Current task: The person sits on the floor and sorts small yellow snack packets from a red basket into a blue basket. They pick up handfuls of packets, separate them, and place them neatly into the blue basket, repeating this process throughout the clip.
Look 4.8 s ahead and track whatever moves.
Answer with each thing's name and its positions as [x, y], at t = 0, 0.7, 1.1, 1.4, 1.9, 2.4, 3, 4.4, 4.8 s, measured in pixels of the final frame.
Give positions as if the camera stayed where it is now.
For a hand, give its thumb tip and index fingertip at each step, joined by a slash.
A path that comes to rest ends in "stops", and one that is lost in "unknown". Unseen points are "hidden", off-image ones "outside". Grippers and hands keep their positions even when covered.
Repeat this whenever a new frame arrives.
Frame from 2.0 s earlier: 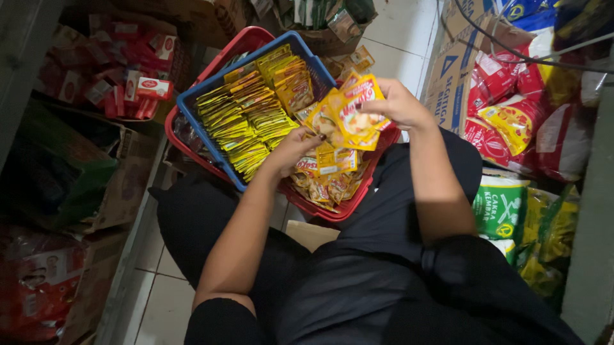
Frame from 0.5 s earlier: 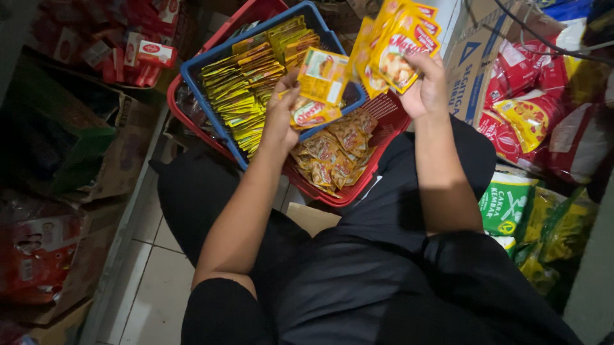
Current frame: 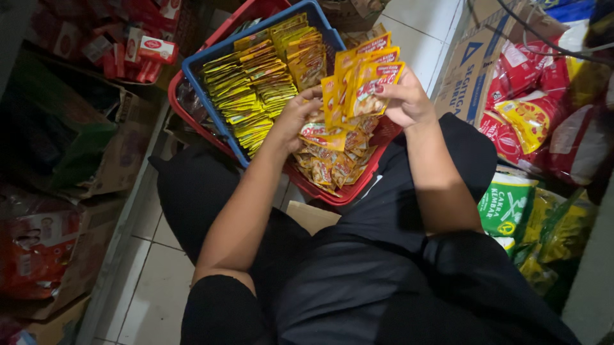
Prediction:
bunch of yellow Masako packets: [359, 88] [396, 54] [362, 112] [346, 128] [372, 70] [350, 88] [359, 64] [324, 112] [332, 120]
left hand: [323, 101]/[329, 91] [321, 94]/[328, 94] [330, 132]/[334, 134] [322, 139]/[339, 131] [333, 110]/[336, 109] [316, 96]/[312, 102] [298, 88]/[293, 78] [309, 101]/[322, 84] [322, 110]/[340, 99]
right hand: [379, 90]/[368, 63] [417, 58]/[407, 31] [386, 110]/[376, 85] [366, 126]/[351, 97] [390, 68]/[390, 44] [367, 89]/[360, 65] [378, 67]/[375, 42] [318, 163]/[357, 63] [322, 156]/[371, 66]

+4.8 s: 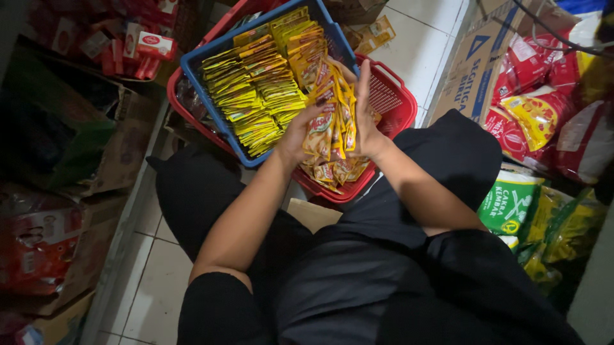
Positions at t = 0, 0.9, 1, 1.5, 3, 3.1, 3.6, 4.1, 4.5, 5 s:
bunch of yellow Masako packets: [330, 117] [326, 118] [323, 112] [274, 58] [265, 51] [264, 51] [262, 49] [263, 50] [261, 52] [261, 55]
left hand: [320, 107]/[338, 96] [309, 94]/[332, 89] [305, 92]/[326, 86] [252, 55]/[258, 39] [241, 50]/[244, 38] [241, 51]/[239, 41] stops
right hand: [320, 154]/[369, 62] [310, 156]/[353, 78] [313, 162]/[335, 87] [358, 58]/[358, 40] [321, 99]/[310, 80] [323, 97]/[316, 82] [325, 99]/[312, 79] [330, 97]/[321, 88] [317, 90]/[309, 86] [316, 65]/[313, 49]

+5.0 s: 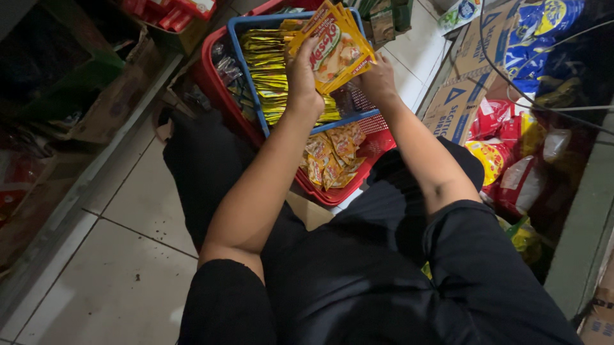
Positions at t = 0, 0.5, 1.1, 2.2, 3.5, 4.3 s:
bunch of yellow Masako packets: [332, 47] [330, 48] [333, 53] [363, 93] [361, 113] [332, 78]
left hand: [314, 38]/[310, 30] [313, 40]/[316, 31] [317, 42]/[317, 32] [358, 108]/[355, 100] [361, 128]/[348, 111] [329, 160]/[323, 123]
right hand: [351, 75]/[353, 60] [345, 67]/[343, 54] [365, 80]/[368, 57] [380, 95]/[383, 71] [374, 131]/[365, 102] [345, 92]/[343, 79]

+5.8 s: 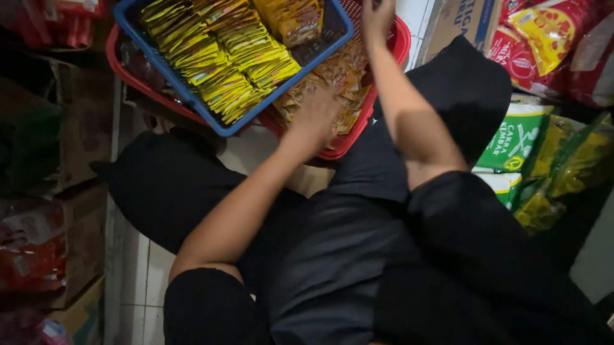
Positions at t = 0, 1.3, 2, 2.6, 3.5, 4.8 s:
bunch of yellow Masako packets: hidden [342, 76] [349, 66] [329, 95] [313, 37] [341, 68]
left hand: [331, 128]/[341, 99] [301, 152]/[289, 125] [303, 149]/[301, 145] [332, 150]/[324, 134] [314, 75]/[318, 51] [342, 106]/[346, 93]
right hand: outside [331, 96]/[328, 74] [334, 52]/[348, 36] [339, 39]/[343, 29] [334, 77]/[321, 32] [343, 61]/[339, 48]

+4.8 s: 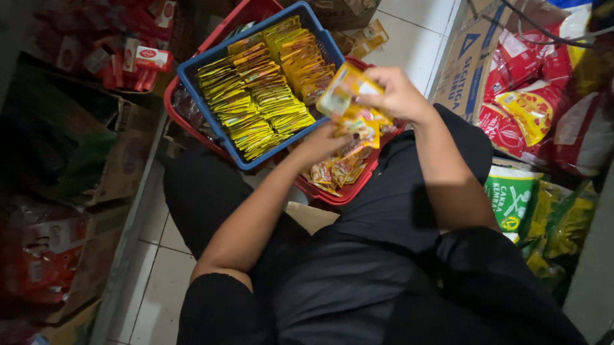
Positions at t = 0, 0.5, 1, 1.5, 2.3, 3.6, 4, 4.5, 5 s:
bunch of yellow Masako packets: [355, 107] [316, 73] [318, 72] [313, 72] [313, 63] [290, 70] [312, 75] [308, 71] [295, 67]
left hand: [353, 138]/[358, 131] [297, 86]/[318, 78] [318, 96]/[315, 79] [309, 89]/[309, 76] [305, 88]/[295, 69] [294, 84]/[285, 70] [305, 88]/[306, 76] [307, 88]/[302, 73] [276, 81]/[279, 69]
right hand: [357, 100]/[354, 90] [345, 106]/[327, 90] [339, 89]/[348, 45] [363, 67]/[373, 50] [349, 86]/[347, 71] [372, 93]/[370, 78] [332, 119]/[329, 86] [348, 108]/[353, 94] [342, 108]/[334, 98]

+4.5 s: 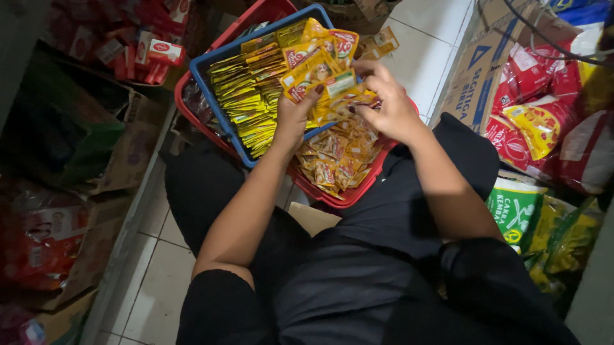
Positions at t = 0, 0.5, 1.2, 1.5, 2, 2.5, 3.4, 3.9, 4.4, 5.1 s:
bunch of yellow Masako packets: [321, 72] [309, 67] [317, 77] [331, 87] [318, 75] [323, 84] [324, 86] [334, 86] [330, 79] [307, 63]
left hand: [319, 89]/[314, 74] [288, 80]/[292, 69] [315, 91]/[312, 77] [320, 104]/[325, 90] [305, 83]/[306, 76] [322, 93]/[319, 83] [302, 79]/[299, 67] [318, 91]/[316, 82] [302, 83]/[295, 68] [283, 72]/[285, 63]
right hand: [360, 109]/[365, 96] [353, 110]/[347, 99] [361, 126]/[336, 115] [337, 130]/[328, 126] [358, 109]/[353, 84] [348, 109]/[348, 90] [342, 117]/[336, 100] [356, 98]/[355, 81] [372, 93]/[365, 76] [362, 100]/[338, 90]

